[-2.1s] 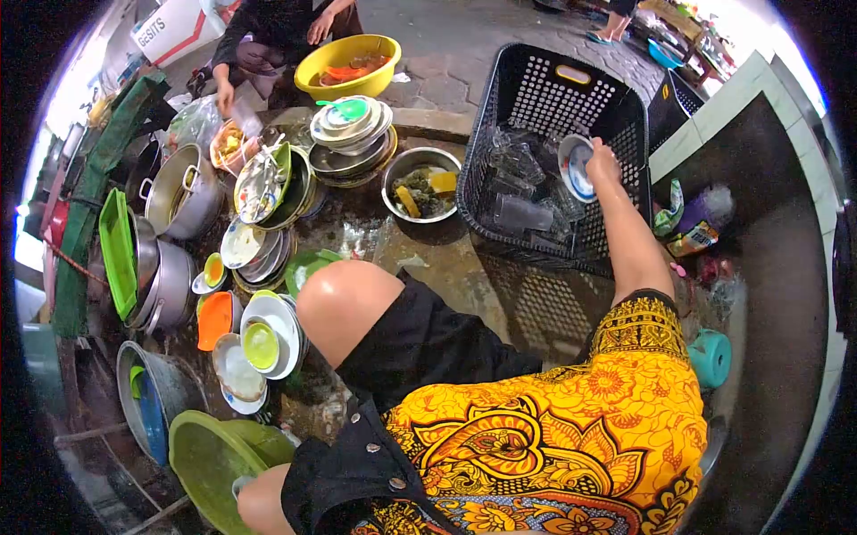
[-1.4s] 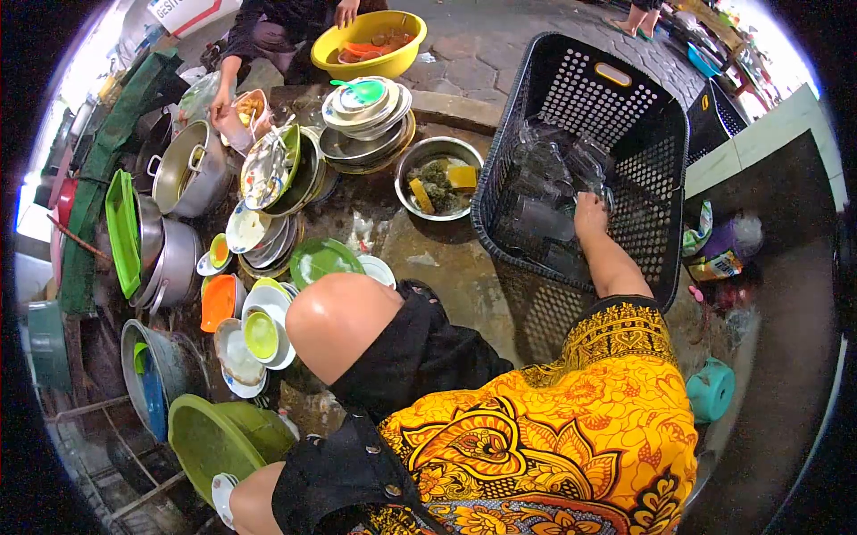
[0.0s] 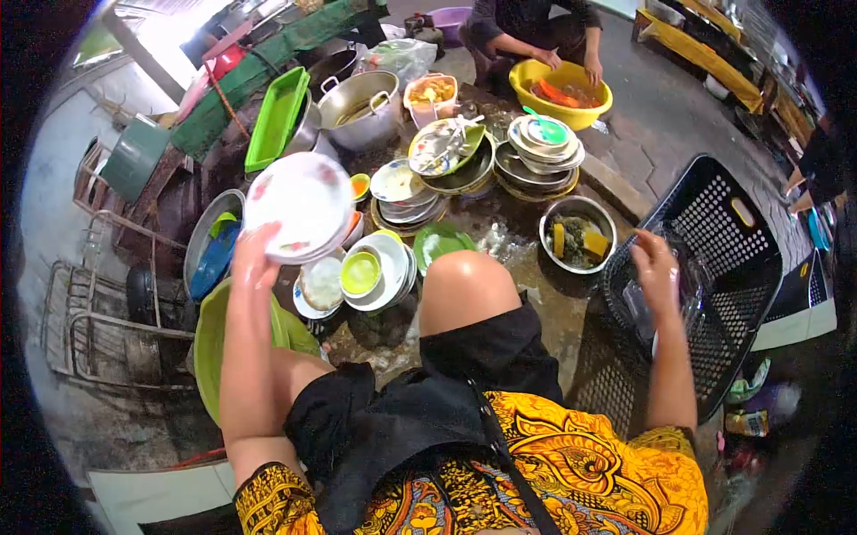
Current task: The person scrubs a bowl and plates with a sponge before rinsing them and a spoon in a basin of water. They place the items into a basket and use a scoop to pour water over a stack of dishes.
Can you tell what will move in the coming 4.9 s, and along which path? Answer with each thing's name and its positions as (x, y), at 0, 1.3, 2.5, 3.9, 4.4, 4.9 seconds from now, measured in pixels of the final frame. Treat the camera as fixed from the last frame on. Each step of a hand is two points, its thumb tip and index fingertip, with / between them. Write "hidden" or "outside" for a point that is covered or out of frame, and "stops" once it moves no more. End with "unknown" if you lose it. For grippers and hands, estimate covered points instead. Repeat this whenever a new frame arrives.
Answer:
stack of white floral bowls: (300, 206) (688, 302) hidden hidden hidden hidden
left hand: (279, 225)/(276, 210) (231, 243)/(235, 234) unknown
right hand: (635, 255)/(638, 235) (693, 296)/(697, 295) unknown

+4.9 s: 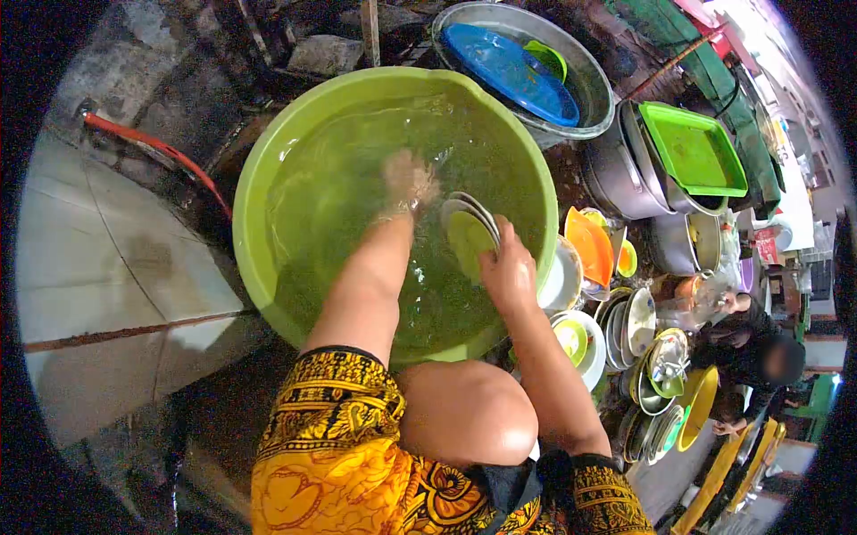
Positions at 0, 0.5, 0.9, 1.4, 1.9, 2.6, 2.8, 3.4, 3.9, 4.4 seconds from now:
stack of white bowls topped with a green saucer: (470, 235) (496, 230) (494, 232) (489, 237) (487, 236) (459, 235) (462, 203) (472, 192) (442, 200) (554, 240)
left hand: (436, 180)/(422, 164) (435, 183)/(422, 170) (425, 186)/(407, 174) (435, 213)/(425, 198) (431, 208)/(428, 204) (371, 248)/(369, 231) (377, 263)/(372, 237) (383, 259)/(380, 236) (377, 253)/(377, 242) (417, 238)/(414, 235)
right hand: (490, 254)/(503, 219) (519, 257)/(538, 218) (516, 256)/(533, 220) (514, 256)/(528, 220) (511, 255)/(527, 219) (476, 234)/(479, 227) (475, 226)/(478, 206) (483, 216)/(502, 195) (466, 216)/(472, 199) (586, 286)/(614, 259)

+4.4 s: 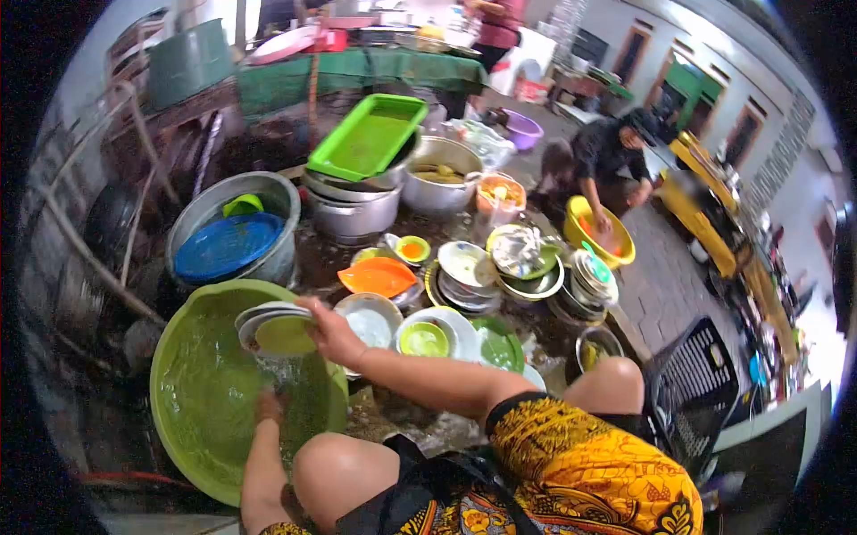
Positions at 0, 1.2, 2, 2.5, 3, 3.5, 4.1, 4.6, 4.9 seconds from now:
stack of white bowls topped with a green saucer: (279, 330) (685, 379) (628, 401) (634, 399) (666, 396) stops
clear glass mug: hidden (240, 341) (338, 343) (457, 297) (686, 350) (687, 406) (643, 439) hidden hidden
bunch of metal spoons: hidden (207, 306) (336, 293) (451, 246) (698, 324) (669, 338) (649, 342) (663, 349) (666, 356)
left hand: (280, 395)/(278, 395) (223, 327)/(213, 315) (332, 320)/(322, 309) (463, 273)/(443, 265) (690, 336)/(688, 325) (669, 355)/(664, 355) (655, 351)/(647, 360) (671, 353)/(666, 367) (675, 358)/(670, 375)
right hand: (312, 330)/(302, 303) (695, 386)/(702, 379) (629, 405)/(627, 396) (639, 399)/(637, 392) (696, 368)/(699, 338) (692, 411)/(700, 404) (641, 439)/(647, 434) (631, 447)/(633, 433) (689, 379)/(689, 370)

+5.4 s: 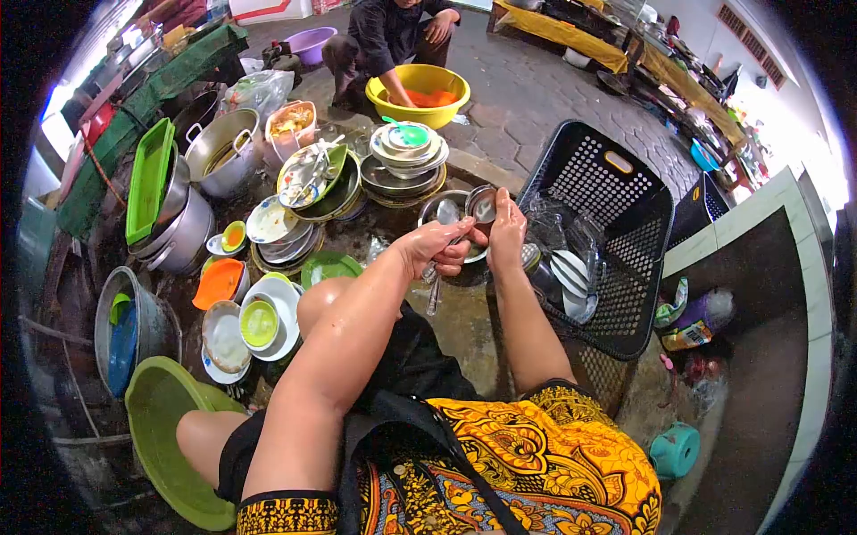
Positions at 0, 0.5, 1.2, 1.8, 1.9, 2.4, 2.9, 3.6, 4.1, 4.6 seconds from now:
bunch of metal spoons: (463, 223) (458, 224) (459, 225) (467, 232) (471, 229) (469, 241) (577, 221) (542, 236) hidden hidden
left hand: (472, 219)/(481, 244) (466, 224)/(467, 233) (466, 229)/(464, 239) (468, 240)/(465, 247) (469, 237)/(459, 239) (463, 235)/(458, 238) (448, 256)/(448, 253) (150, 379)/(152, 381) (150, 457)/(151, 455) (124, 384)/(124, 383)
right hand: (505, 194)/(491, 203) (494, 198)/(486, 189) (482, 208)/(489, 204) (478, 210)/(476, 209) (483, 209)/(479, 211) (470, 229)/(479, 222) (603, 201)/(602, 197) (538, 262)/(533, 253) (457, 157)/(458, 159) (310, 274)/(283, 261)

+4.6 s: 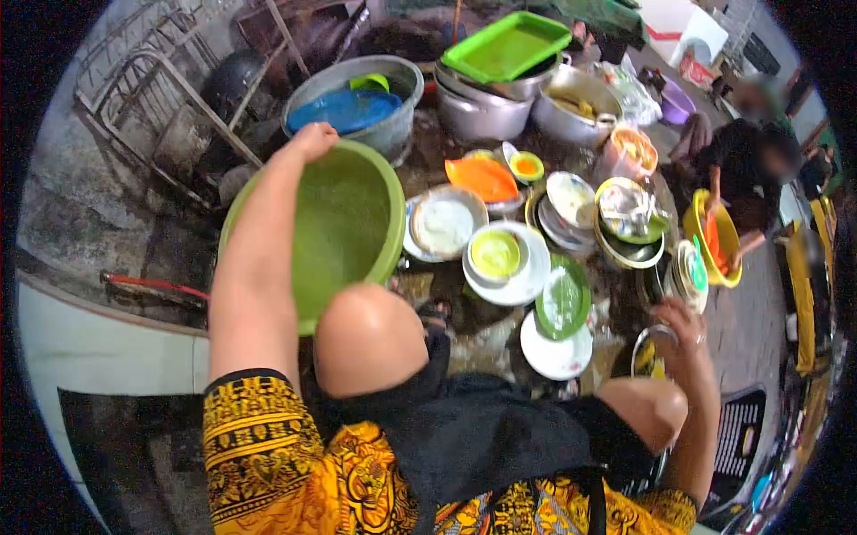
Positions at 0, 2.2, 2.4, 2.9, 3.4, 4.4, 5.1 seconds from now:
green plastic water scoop: (370, 83) (369, 80) (356, 76) (432, 75) (344, 156) (362, 218) (561, 262)
left hand: (337, 139)/(335, 138) (362, 77)/(353, 75) (352, 73)/(334, 78) (392, 49)/(392, 49) (278, 164)/(281, 156) (317, 230)/(330, 233) (501, 282)/(501, 271)
right hand: (662, 341)/(663, 313) (671, 325)/(681, 309) (652, 275)/(663, 263) (522, 157)/(530, 118) (393, 213)/(392, 205) (386, 272)/(398, 267) (588, 314)/(591, 307)

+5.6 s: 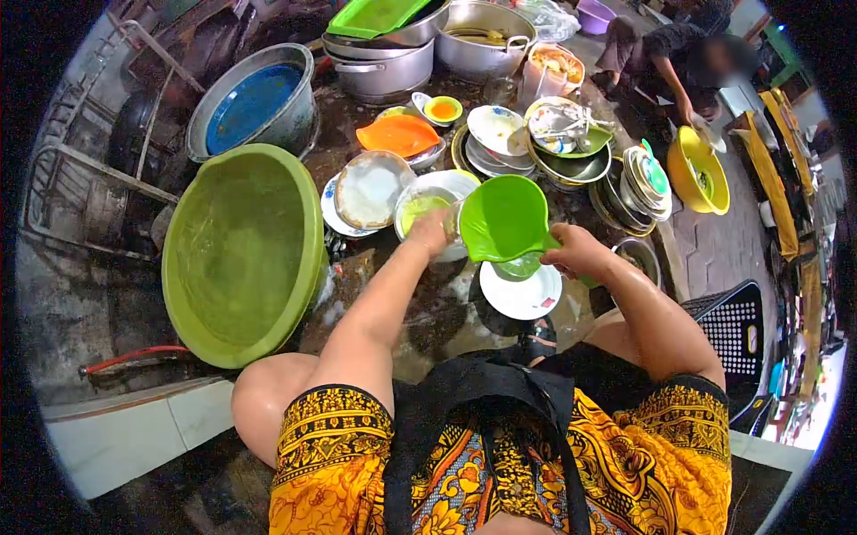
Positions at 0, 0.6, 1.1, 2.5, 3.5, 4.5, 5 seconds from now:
green plastic water scoop: (503, 218) (500, 210) (503, 177) (263, 202) (373, 164) (521, 191) (538, 167)
small white bowl with a lime-green saucer: (426, 214) (450, 214) (451, 192) (247, 238) (249, 294) stops
wide white bowl with a flower print: (442, 219) (442, 219) (442, 219) (442, 219) (442, 219) (444, 208) (371, 160)
left hand: (448, 237)/(444, 231) (448, 239)/(437, 229) (456, 223)/(445, 185) (245, 231)/(242, 228) (367, 186)/(379, 182) (464, 229)/(464, 221) (347, 147)/(341, 141)
right hand: (547, 261)/(550, 251) (542, 252)/(547, 238) (539, 222)/(551, 203) (313, 239)/(312, 230) (435, 215)/(447, 208) (565, 231)/(571, 211) (569, 205)/(580, 194)

